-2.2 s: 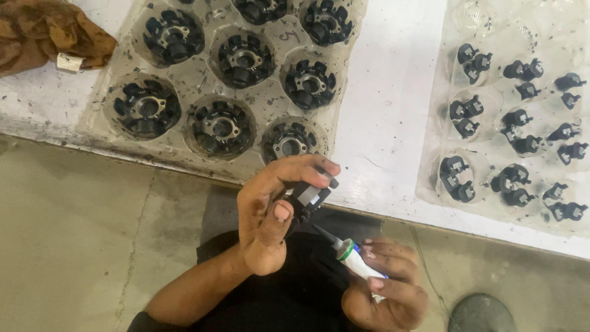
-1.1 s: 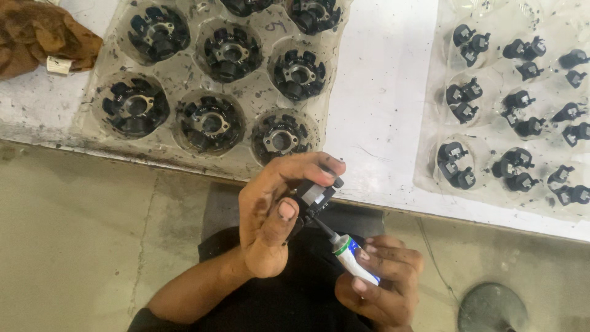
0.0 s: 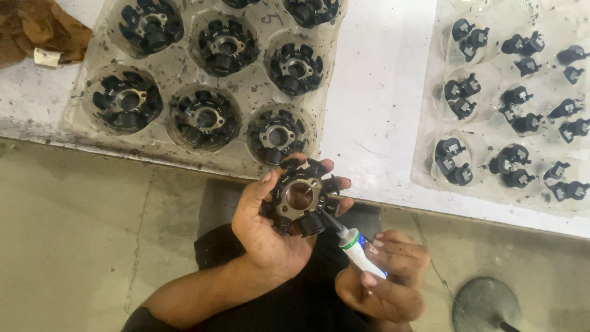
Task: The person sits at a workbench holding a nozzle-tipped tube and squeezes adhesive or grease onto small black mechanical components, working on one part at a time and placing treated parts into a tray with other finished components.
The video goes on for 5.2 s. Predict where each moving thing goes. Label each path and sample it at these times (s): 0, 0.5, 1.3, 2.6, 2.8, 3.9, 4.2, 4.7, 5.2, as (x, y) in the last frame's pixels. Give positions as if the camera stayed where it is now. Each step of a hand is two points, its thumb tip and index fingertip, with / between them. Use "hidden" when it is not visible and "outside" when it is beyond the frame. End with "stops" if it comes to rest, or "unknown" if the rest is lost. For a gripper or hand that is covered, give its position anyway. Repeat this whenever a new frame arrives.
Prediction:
white adhesive tube with nozzle: (360, 255) (362, 251) (345, 159) (336, 171) (335, 171) (349, 247) (345, 262) (351, 270) (350, 269)
black round stator with metal hub: (299, 196) (303, 195) outside outside stops
black round stator with metal hub: hidden hidden hidden hidden outside (287, 212) (294, 221) (302, 222) (298, 213)
left hand: (264, 173)/(302, 157) (267, 168)/(307, 159) outside unknown
right hand: (342, 264)/(370, 271) (357, 251)/(381, 264) (345, 168)/(359, 167) (334, 181)/(343, 180) (333, 181)/(340, 179) (352, 248)/(370, 261) (342, 271)/(357, 281) (347, 274)/(357, 286) (351, 271)/(357, 283)

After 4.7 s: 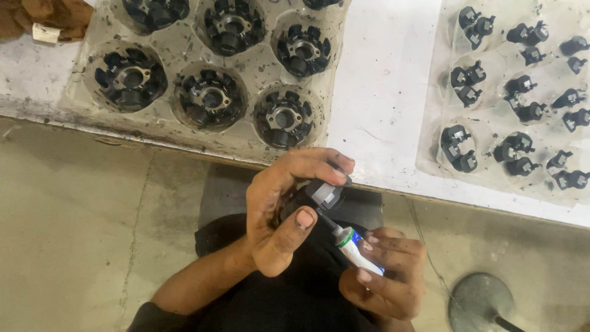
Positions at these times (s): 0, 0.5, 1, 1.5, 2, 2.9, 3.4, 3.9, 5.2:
white adhesive tube with nozzle: (358, 253) (356, 251) (366, 241) (366, 245) (362, 249) (384, 152) (360, 171) (363, 173) (362, 155)
black round stator with metal hub: (313, 196) (308, 188) (304, 187) (307, 189) (308, 190) outside hidden hidden outside
left hand: (307, 212)/(331, 180) (283, 189)/(316, 165) (264, 167)/(305, 150) (271, 167)/(310, 153) (271, 163)/(317, 157) outside unknown
right hand: (352, 258)/(364, 267) (357, 254)/(364, 264) (358, 246)/(375, 256) (363, 245)/(377, 261) (355, 249)/(371, 266) (381, 157)/(397, 161) (353, 178)/(366, 178) (359, 178)/(368, 183) (358, 157)/(367, 162)

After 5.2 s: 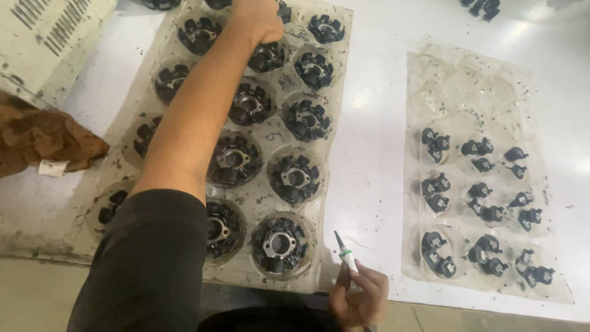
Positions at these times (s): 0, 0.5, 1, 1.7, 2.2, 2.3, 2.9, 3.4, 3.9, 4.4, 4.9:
white adhesive tube with nozzle: (349, 263) (342, 258) (345, 259) (348, 282) outside outside outside outside outside outside outside
black round stator with metal hub: (281, 12) (281, 12) (273, 81) (251, 278) outside outside outside outside outside outside outside
right hand: (346, 264)/(355, 272) (340, 262)/(350, 267) (343, 259)/(352, 267) (344, 287)/(364, 291) outside outside outside outside outside outside outside

